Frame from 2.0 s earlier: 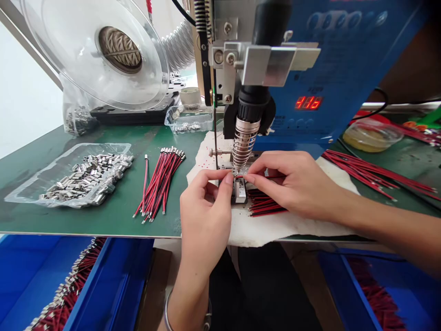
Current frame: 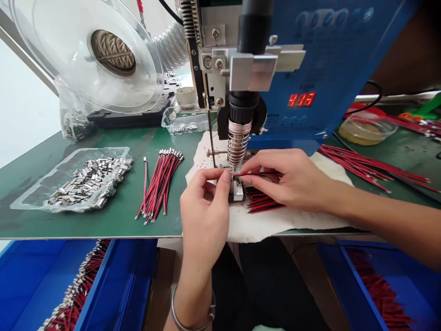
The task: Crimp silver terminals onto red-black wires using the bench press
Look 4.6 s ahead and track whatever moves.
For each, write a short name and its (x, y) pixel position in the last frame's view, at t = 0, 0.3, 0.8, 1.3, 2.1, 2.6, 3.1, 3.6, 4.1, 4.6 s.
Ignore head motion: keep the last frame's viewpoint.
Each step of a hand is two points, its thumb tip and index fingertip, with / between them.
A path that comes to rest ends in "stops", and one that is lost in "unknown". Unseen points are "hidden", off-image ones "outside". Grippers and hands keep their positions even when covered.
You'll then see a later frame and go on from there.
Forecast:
red-black wire pair: (260, 175) (261, 174) (262, 175) (262, 175) (262, 175) (263, 173) (266, 172) (266, 215) (157, 158) (147, 181)
small silver terminal: (233, 175) (233, 176) (233, 177) (231, 177) (232, 179) (232, 177) (235, 175) (239, 216) (161, 136) (147, 160)
left hand: (231, 173)/(229, 177) (231, 174)/(231, 181) (232, 175)/(231, 179) (216, 168)/(221, 195) (219, 170)/(224, 195) (220, 170)/(224, 197) (206, 181)/(225, 199) (276, 221)/(288, 244) (163, 160)/(157, 175) (145, 181)/(147, 196)
right hand: (246, 177)/(243, 179) (250, 177)/(245, 181) (251, 178)/(245, 184) (250, 178)/(245, 182) (251, 178)/(244, 181) (251, 178)/(248, 182) (257, 177)/(253, 181) (272, 222)/(275, 221) (272, 188)/(271, 191) (272, 192)/(274, 195)

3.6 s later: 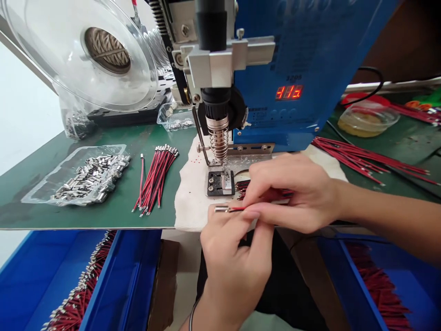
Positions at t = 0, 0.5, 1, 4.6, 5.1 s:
red-black wire pair: (247, 208) (149, 155) (142, 177) hidden hidden
small silver terminal: (221, 209) (153, 133) (142, 157) hidden hidden
left hand: (259, 214)/(268, 235) (156, 157)/(149, 171) (141, 177)/(142, 191) unknown
right hand: (248, 214)/(253, 214) (253, 182)/(255, 186) (254, 186)/(258, 190) (262, 175)/(256, 178) (249, 177)/(242, 179)

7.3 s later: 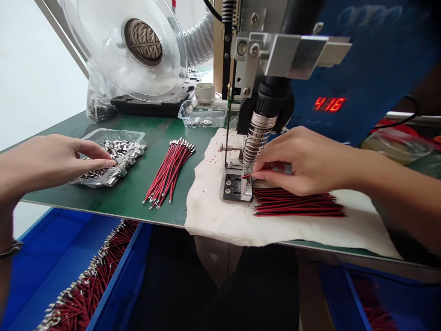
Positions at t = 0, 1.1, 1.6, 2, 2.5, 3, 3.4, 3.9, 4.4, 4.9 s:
red-black wire pair: (265, 173) (267, 175) (268, 177) (270, 174) (270, 180) (267, 177) stops
small silver terminal: (114, 163) hidden (226, 161) (239, 171) (235, 161) (239, 169) stops
right hand: (258, 173)/(264, 180) (260, 176)/(259, 184) (259, 177)/(258, 181) (257, 176)/(257, 181) (259, 179)/(260, 185) (260, 178)/(256, 179) stops

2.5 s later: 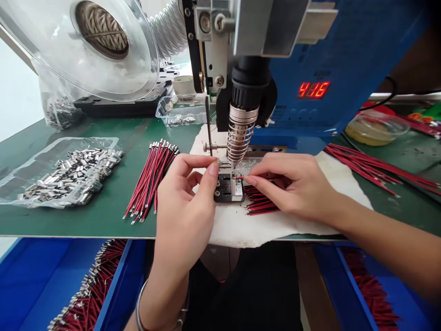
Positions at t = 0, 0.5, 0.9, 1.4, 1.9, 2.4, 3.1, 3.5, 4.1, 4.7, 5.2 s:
small silver terminal: (220, 163) (226, 171) (228, 171) (229, 172) stops
left hand: (220, 166)/(216, 168) (226, 174)/(224, 175) (229, 175)/(228, 175) (229, 176)/(228, 175) (228, 174)/(227, 174) (227, 176)/(227, 177) (228, 175)/(227, 176) (228, 176)/(226, 176) (228, 176)/(228, 176) (228, 177)/(226, 178) (228, 178)/(227, 180)
right hand: (249, 178)/(250, 184) (249, 178)/(245, 179) stops

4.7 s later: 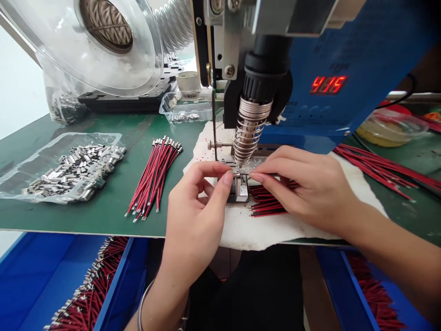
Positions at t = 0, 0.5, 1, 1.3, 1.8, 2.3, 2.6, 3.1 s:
left hand: (233, 175)/(231, 176) (233, 176)/(232, 179) (232, 174)/(229, 174) (220, 163)/(223, 189) (222, 164)/(225, 194) (221, 164)/(224, 193) (221, 166)/(226, 195) (216, 167)/(222, 195)

